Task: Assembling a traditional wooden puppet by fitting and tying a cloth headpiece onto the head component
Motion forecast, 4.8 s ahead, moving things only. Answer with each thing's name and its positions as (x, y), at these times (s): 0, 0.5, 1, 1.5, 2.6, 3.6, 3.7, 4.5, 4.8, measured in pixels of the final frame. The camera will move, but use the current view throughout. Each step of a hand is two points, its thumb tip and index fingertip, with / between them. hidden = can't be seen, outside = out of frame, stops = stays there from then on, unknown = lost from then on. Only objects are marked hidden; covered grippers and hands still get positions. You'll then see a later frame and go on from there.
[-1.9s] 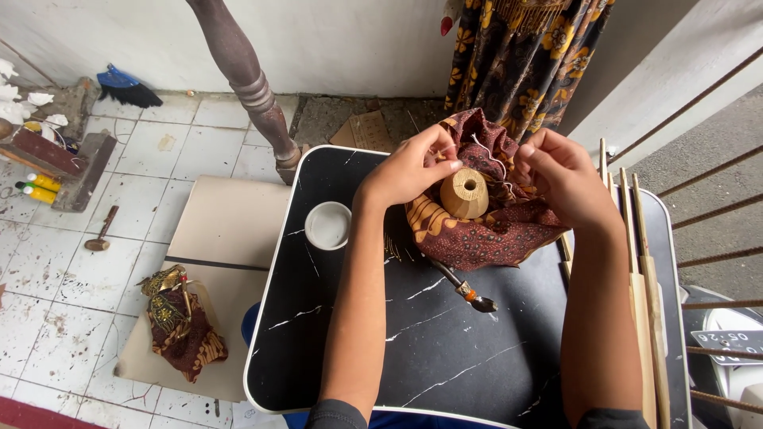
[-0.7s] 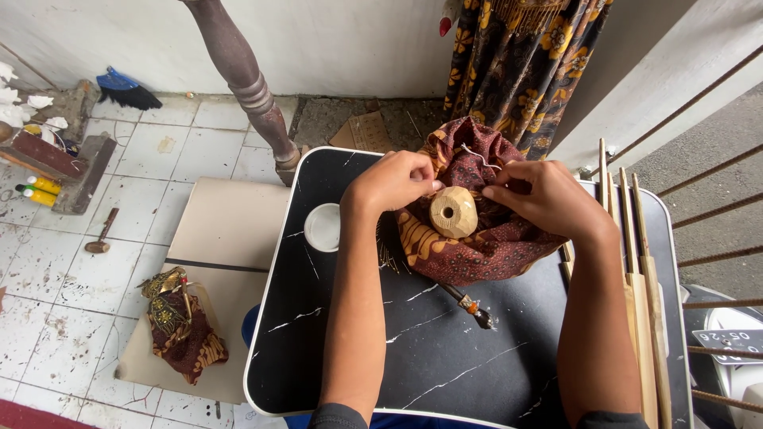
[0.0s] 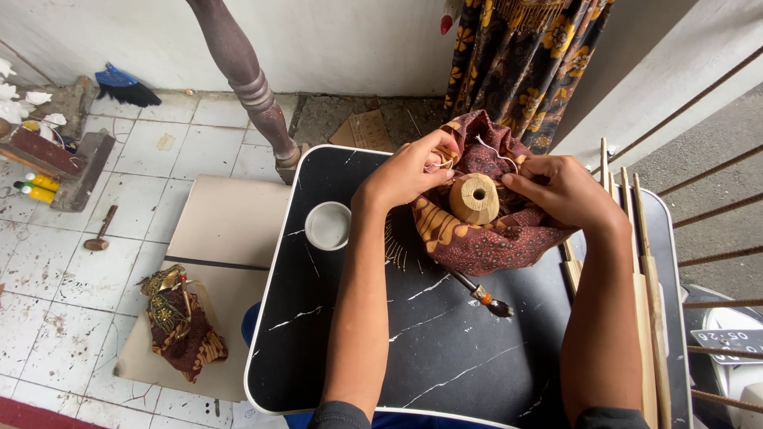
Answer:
wooden puppet body with maroon batik cloth and drawstring: (484, 203) (490, 201) (494, 197) (497, 201) (492, 200) (510, 203) (508, 202) (481, 214) (478, 214)
left hand: (445, 174)/(456, 153) (441, 177)/(440, 168) (421, 139)/(433, 124) (487, 201)/(472, 175) (463, 114)/(464, 144) (518, 162)/(493, 188) (514, 168)/(493, 197) (480, 146)/(471, 166) (479, 142)/(478, 154)
right hand: (511, 183)/(533, 199) (522, 187)/(562, 198) (556, 170)/(550, 155) (520, 186)/(516, 173) (545, 134)/(545, 156) (560, 143)/(546, 155) (552, 153)/(525, 163) (521, 158)/(520, 179) (486, 157)/(475, 155)

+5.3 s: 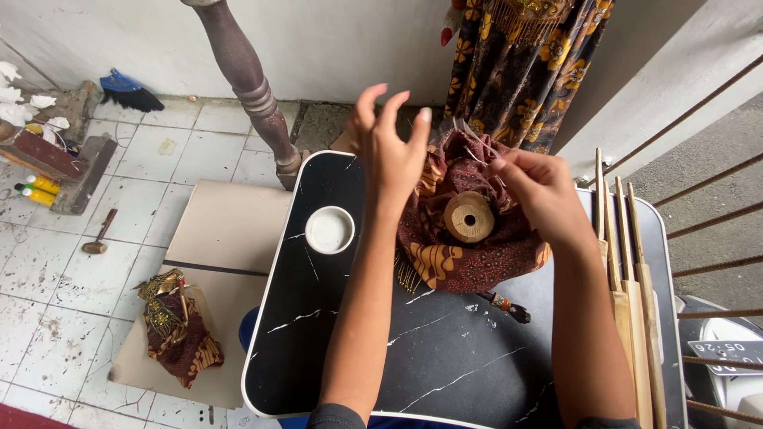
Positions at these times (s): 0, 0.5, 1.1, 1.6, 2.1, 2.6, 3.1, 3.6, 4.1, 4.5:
left hand: (425, 112)/(408, 100) (497, 163)/(511, 136) (499, 185)/(507, 132) (491, 171)/(502, 133) (398, 115)/(397, 92) (416, 129)/(397, 93) (451, 192)/(463, 179) (464, 184)/(459, 188) (479, 169)/(475, 174) (477, 129)/(476, 146)
right hand: (492, 167)/(487, 184) (519, 155)/(508, 166) (528, 164)/(516, 176) (510, 174)/(512, 198) (506, 160)/(511, 179) (502, 183)/(507, 166) (493, 197)/(493, 189) (496, 195)/(496, 187) (496, 175)/(497, 180) (514, 159)/(512, 169)

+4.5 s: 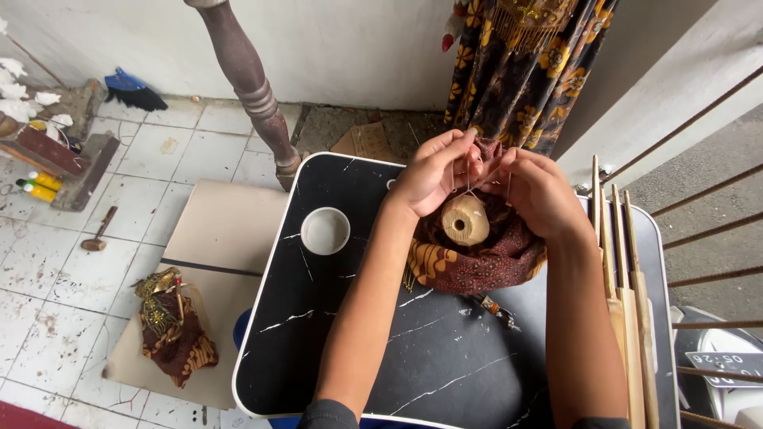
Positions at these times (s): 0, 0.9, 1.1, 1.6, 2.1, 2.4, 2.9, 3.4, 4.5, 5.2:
left hand: (471, 134)/(469, 151) (469, 141)/(466, 156) (470, 143)/(465, 158) (467, 149)/(458, 164) (468, 153)/(461, 167) (468, 143)/(466, 159) (480, 149)/(482, 155) (474, 153)/(482, 144) (479, 169)/(474, 158) (474, 169)/(471, 155)
right hand: (507, 164)/(504, 174) (504, 158)/(508, 164) (504, 158)/(508, 166) (513, 159)/(518, 162) (513, 163)/(516, 164) (517, 151)/(514, 155) (502, 155)/(494, 147) (495, 161)/(494, 143) (485, 166)/(488, 164) (481, 169)/(483, 166)

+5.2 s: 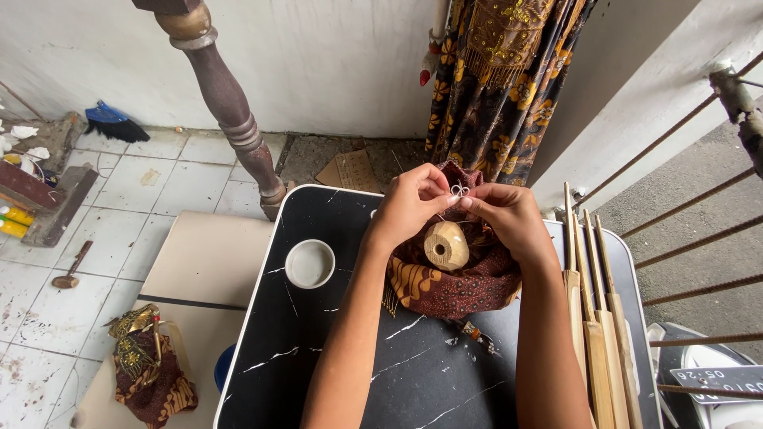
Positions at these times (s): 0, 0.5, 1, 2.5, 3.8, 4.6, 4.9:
left hand: (452, 201)/(449, 188) (456, 201)/(457, 191) (453, 201)/(452, 184) (456, 188)/(459, 186) (425, 200)/(425, 202) (440, 200)/(439, 204) (438, 208)/(436, 210)
right hand: (459, 201)/(461, 198) (454, 196)/(454, 193) (470, 187)/(461, 187) (462, 194)/(467, 192) (473, 208)/(477, 212) (468, 213)/(473, 222) (471, 219)/(476, 226)

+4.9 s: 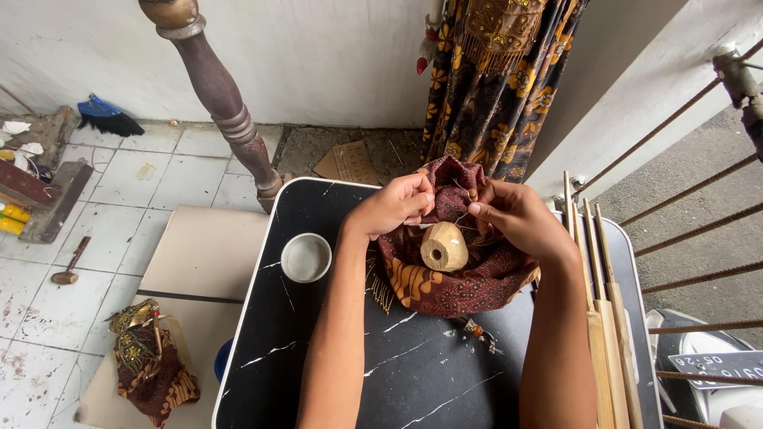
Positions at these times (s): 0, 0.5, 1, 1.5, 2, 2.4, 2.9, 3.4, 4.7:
wooden puppet body with maroon batik cloth and drawstring: (454, 244) (457, 246) (456, 244) (455, 244) (453, 242) (448, 236) (449, 249) (450, 241) (476, 242)
left hand: (434, 200)/(433, 202) (436, 197)/(436, 200) (437, 210)/(416, 163) (428, 212)/(418, 191) (457, 228)/(431, 177) (446, 224)/(395, 160) (451, 239)/(445, 212) (443, 259)/(423, 166) (475, 167)/(486, 177)
right hand: (468, 211)/(474, 219) (476, 219)/(477, 223) (486, 210)/(505, 177) (470, 231)/(496, 189) (457, 228)/(482, 186) (464, 207)/(469, 156) (446, 206)/(463, 211) (453, 208)/(457, 178) (504, 178)/(512, 146)

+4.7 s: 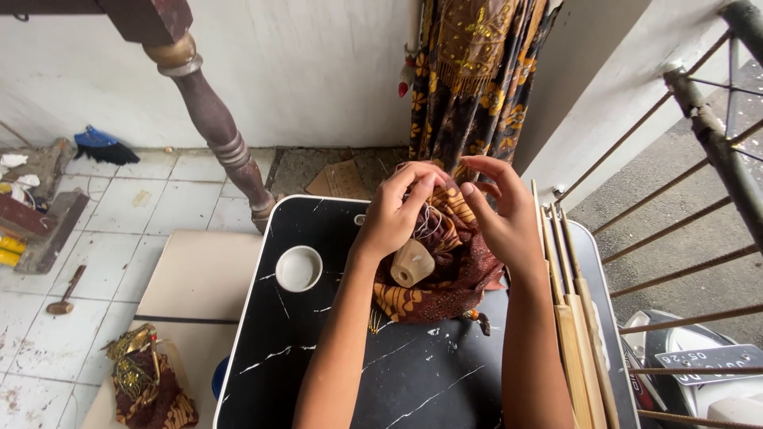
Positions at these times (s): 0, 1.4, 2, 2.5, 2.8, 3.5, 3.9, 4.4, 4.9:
left hand: (436, 176)/(446, 185) outside unknown
right hand: (462, 185)/(468, 159) outside unknown

